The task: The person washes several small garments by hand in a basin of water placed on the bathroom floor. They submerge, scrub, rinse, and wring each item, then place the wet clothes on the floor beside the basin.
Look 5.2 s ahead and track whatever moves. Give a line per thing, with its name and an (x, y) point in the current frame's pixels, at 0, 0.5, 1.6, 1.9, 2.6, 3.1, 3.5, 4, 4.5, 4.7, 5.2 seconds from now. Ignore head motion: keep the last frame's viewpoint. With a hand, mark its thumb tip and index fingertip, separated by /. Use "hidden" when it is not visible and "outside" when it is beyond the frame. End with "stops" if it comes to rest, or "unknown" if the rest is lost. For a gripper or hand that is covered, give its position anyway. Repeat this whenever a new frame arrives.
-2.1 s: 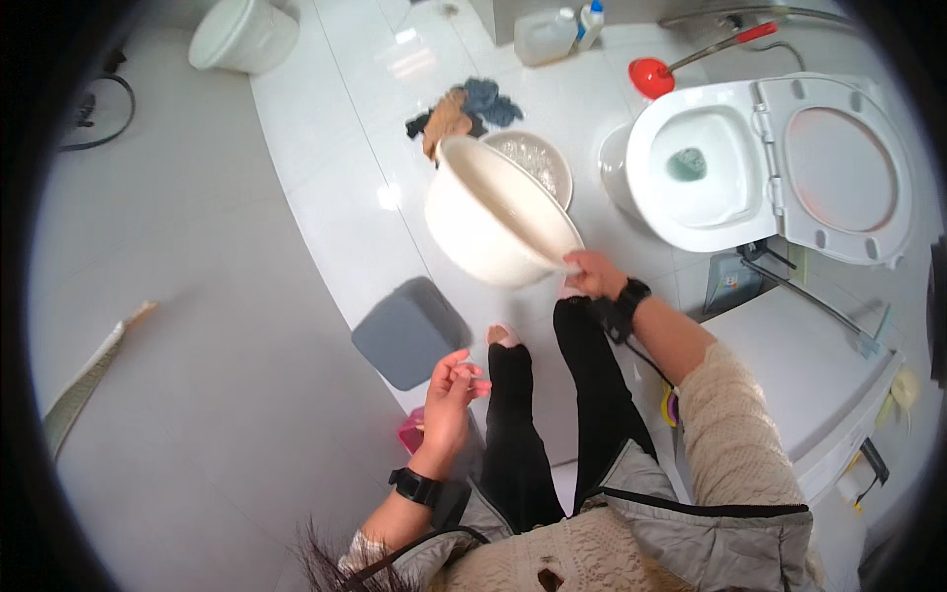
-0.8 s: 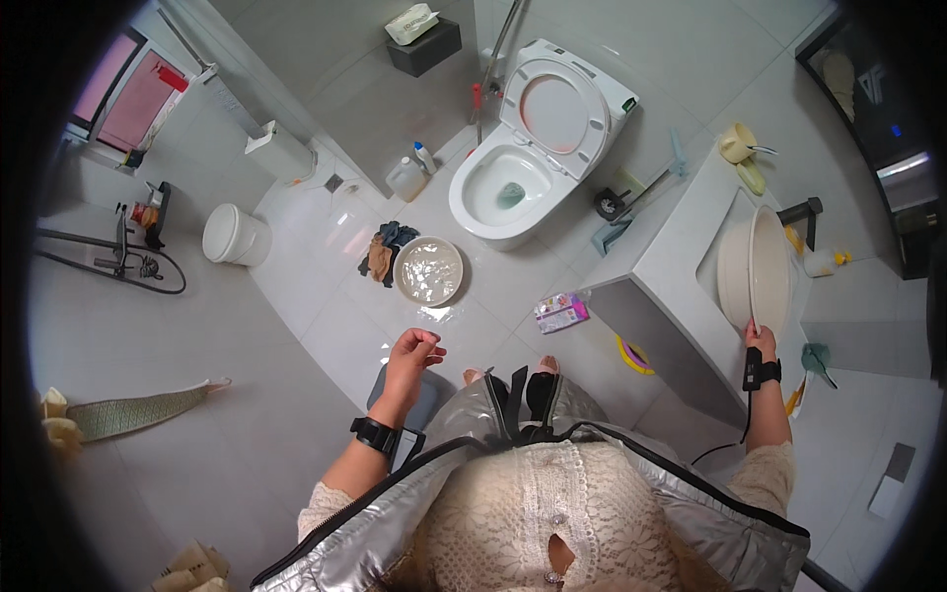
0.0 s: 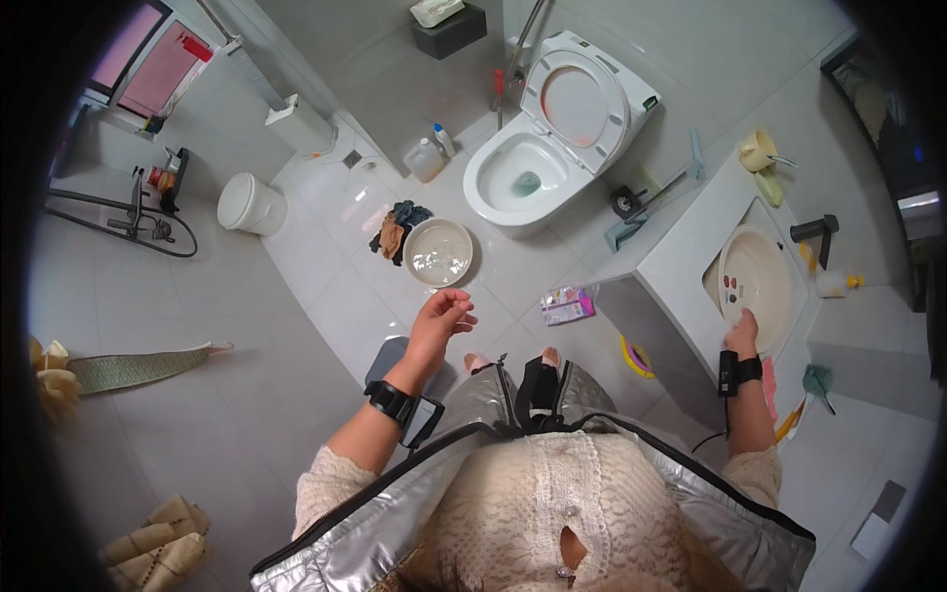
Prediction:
blue underwear: (410, 213) (410, 213) (410, 213) (410, 213) (410, 213) (410, 213) (410, 213) (413, 207) (404, 202) (410, 207) (423, 240)
left hand: (465, 304)/(466, 301) (474, 275)/(491, 260) (405, 177)/(414, 113) (404, 171)/(418, 108) (363, 227)/(370, 228) (385, 246)/(383, 244) (401, 213)/(402, 206) (398, 213)/(394, 209) (389, 200)/(387, 200) (387, 207)/(382, 207) (399, 241)/(403, 231)
right hand: (729, 317)/(734, 303) (491, 179)/(487, 182) (391, 112)/(387, 120) (397, 107)/(394, 115) (455, 261)/(452, 262) (475, 267)/(482, 267) (469, 271)/(478, 265) (474, 279)/(485, 272) (451, 251)/(458, 256) (416, 221)/(422, 213) (417, 230)/(414, 228)

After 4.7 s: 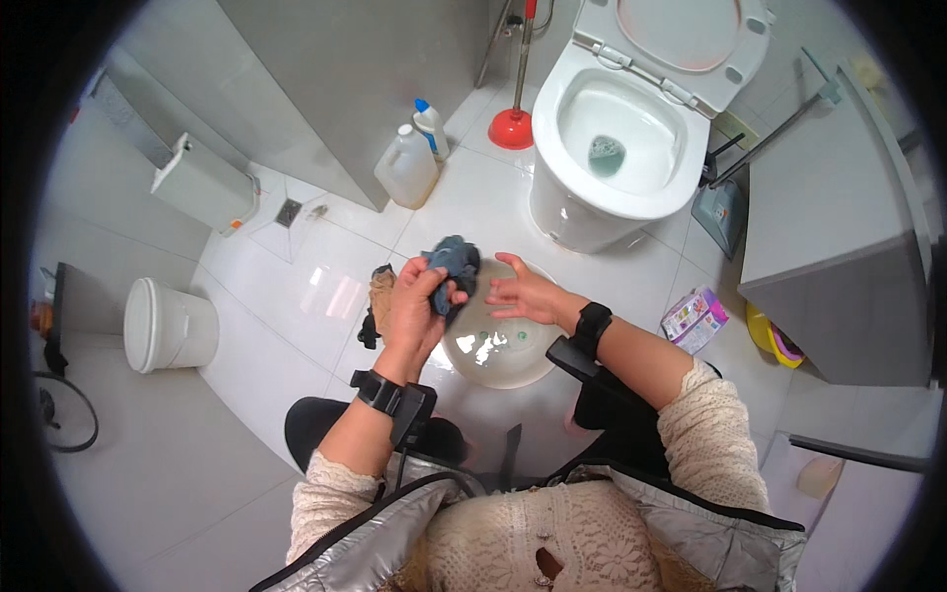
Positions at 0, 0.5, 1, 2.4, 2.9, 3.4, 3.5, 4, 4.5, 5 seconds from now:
blue underwear: (453, 268) (510, 360) (513, 323) (494, 324) (501, 336) (481, 335) (471, 328) (495, 330) (488, 330) (477, 337)
left hand: (442, 269)/(430, 273) (527, 341)/(518, 312) (482, 313)/(482, 304) (470, 312)/(493, 319) (479, 320)/(489, 325) (475, 323)/(486, 331) (456, 309)/(481, 316) (486, 321)/(492, 324) (494, 334)/(484, 332) (478, 317)/(492, 323)
right hand: (496, 286)/(493, 270) (515, 302)/(504, 301) (530, 304)/(538, 302) (484, 348)/(476, 338) (510, 328)/(507, 307) (484, 343)/(485, 339) (480, 342)/(481, 341) (510, 331)/(503, 321) (509, 347)/(500, 336) (476, 339)/(476, 331)

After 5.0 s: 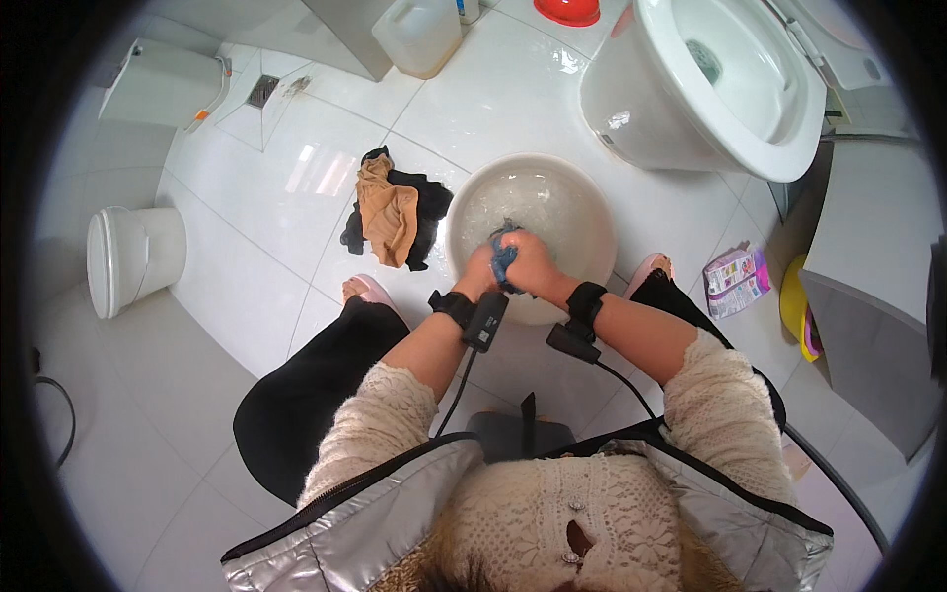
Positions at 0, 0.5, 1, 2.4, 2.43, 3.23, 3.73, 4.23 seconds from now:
blue underwear: (503, 259) (512, 248) (514, 260) (510, 269) (508, 267) (520, 246) (505, 256) (513, 255)
left hand: (505, 230)/(520, 239) (514, 257)/(508, 260) (505, 226)/(484, 239) (499, 226)/(523, 242) (499, 226)/(520, 240) (503, 241)/(478, 241) (491, 220)/(516, 232) (493, 239)/(503, 242)
right hand: (502, 262)/(503, 252) (547, 254)/(536, 221) (516, 279)/(510, 261) (504, 272)/(506, 259) (502, 272)/(503, 259) (545, 277)/(528, 246) (509, 275)/(507, 259) (524, 246)/(518, 234)

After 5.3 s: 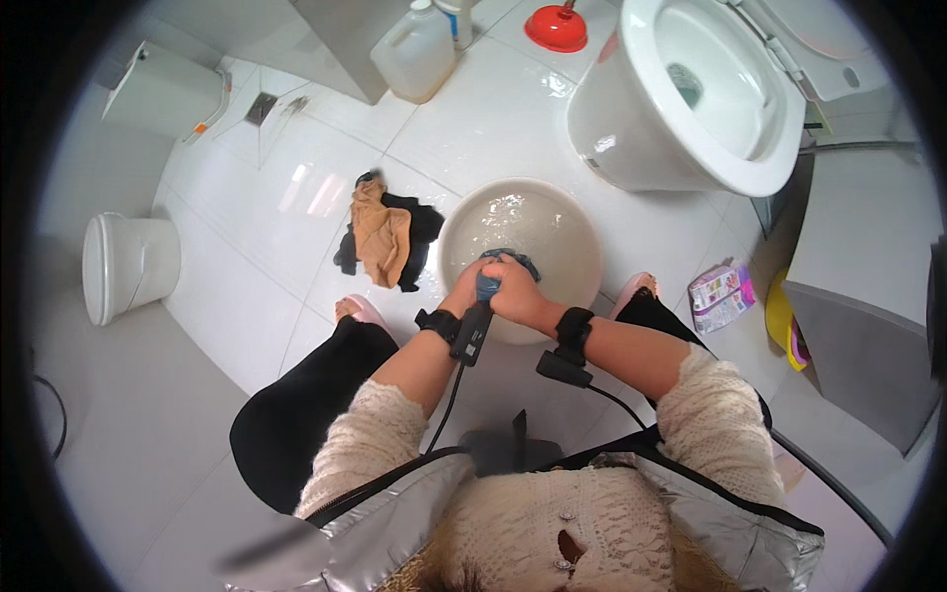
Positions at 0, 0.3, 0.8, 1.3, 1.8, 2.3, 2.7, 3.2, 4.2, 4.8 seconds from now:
blue underwear: (496, 277) (519, 273) (507, 275) (483, 281) (513, 277) (498, 284) (488, 274) (515, 271) (512, 282) (498, 275)
left hand: (497, 251)/(511, 257) (504, 264)/(507, 267) (504, 275)/(487, 271) (506, 284)/(508, 270) (495, 280)/(493, 274) (489, 262)/(504, 276) (489, 258)/(500, 258) (487, 271)/(489, 271) (495, 260)/(505, 262) (503, 276)/(495, 278)
right hand: (484, 294)/(486, 284) (533, 258)/(534, 249) (529, 292)/(524, 278) (492, 281)/(486, 271) (531, 278)/(522, 255) (502, 290)/(499, 274) (488, 279)/(491, 260) (539, 272)/(534, 243) (517, 267)/(512, 257) (524, 299)/(516, 264)

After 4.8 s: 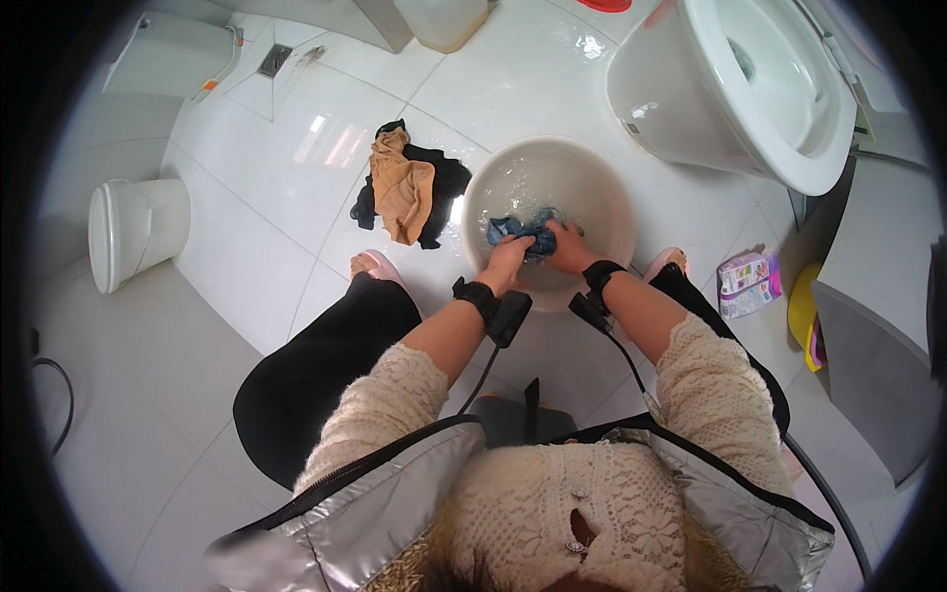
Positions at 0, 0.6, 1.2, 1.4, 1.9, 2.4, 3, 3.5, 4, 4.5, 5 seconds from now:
blue underwear: (525, 235) (512, 239) (522, 229) (526, 236) (515, 236) (548, 239) (518, 238) (547, 232) (536, 237) (522, 243) (541, 240)
left hand: (531, 237)/(522, 238) (530, 240)/(534, 224) (524, 234)/(515, 236) (527, 232)/(509, 233) (518, 215)/(528, 221) (533, 243)/(528, 244) (519, 202)/(535, 217) (528, 223)/(534, 226) (536, 234)/(526, 231) (535, 228)/(541, 227) (523, 230)/(519, 228)
right hand: (551, 262)/(545, 226) (518, 245)/(512, 233) (562, 246)/(547, 215) (553, 259)/(547, 236) (512, 257)/(511, 243) (580, 236)/(564, 196) (517, 252)/(520, 239) (560, 213)/(556, 202) (558, 260)/(553, 234) (516, 254)/(512, 241) (570, 240)/(560, 215)

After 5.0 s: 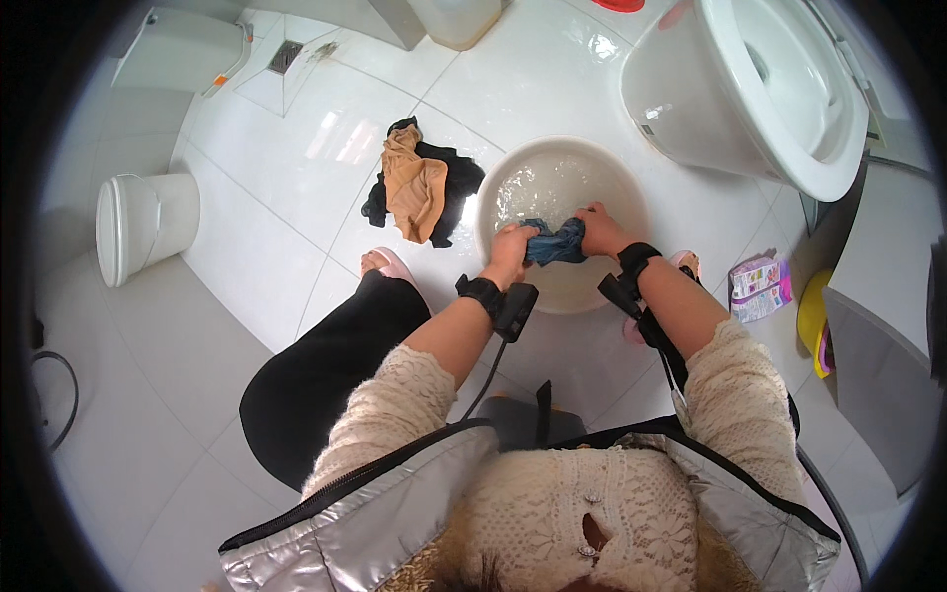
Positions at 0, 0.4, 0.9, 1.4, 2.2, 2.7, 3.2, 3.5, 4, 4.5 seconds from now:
blue underwear: (553, 241) (554, 244) (523, 246) (560, 239) (524, 234) (542, 240) (557, 223) (586, 234) (586, 235) (592, 222)
left hand: (535, 230)/(531, 228) (546, 235)/(526, 228) (530, 210)/(543, 220) (541, 229)/(539, 232) (537, 218)/(548, 218) (529, 221)/(528, 228) (548, 234)/(544, 208) (540, 233)/(528, 215) (448, 197)/(440, 196) (450, 190)/(444, 186)
right hand: (582, 241)/(572, 216) (575, 252)/(567, 230) (521, 254)/(521, 246) (579, 226)/(573, 211) (521, 252)/(520, 236) (560, 235)/(548, 216) (593, 215)/(590, 207) (655, 201)/(647, 185) (704, 211)/(701, 187) (743, 220)/(734, 180)

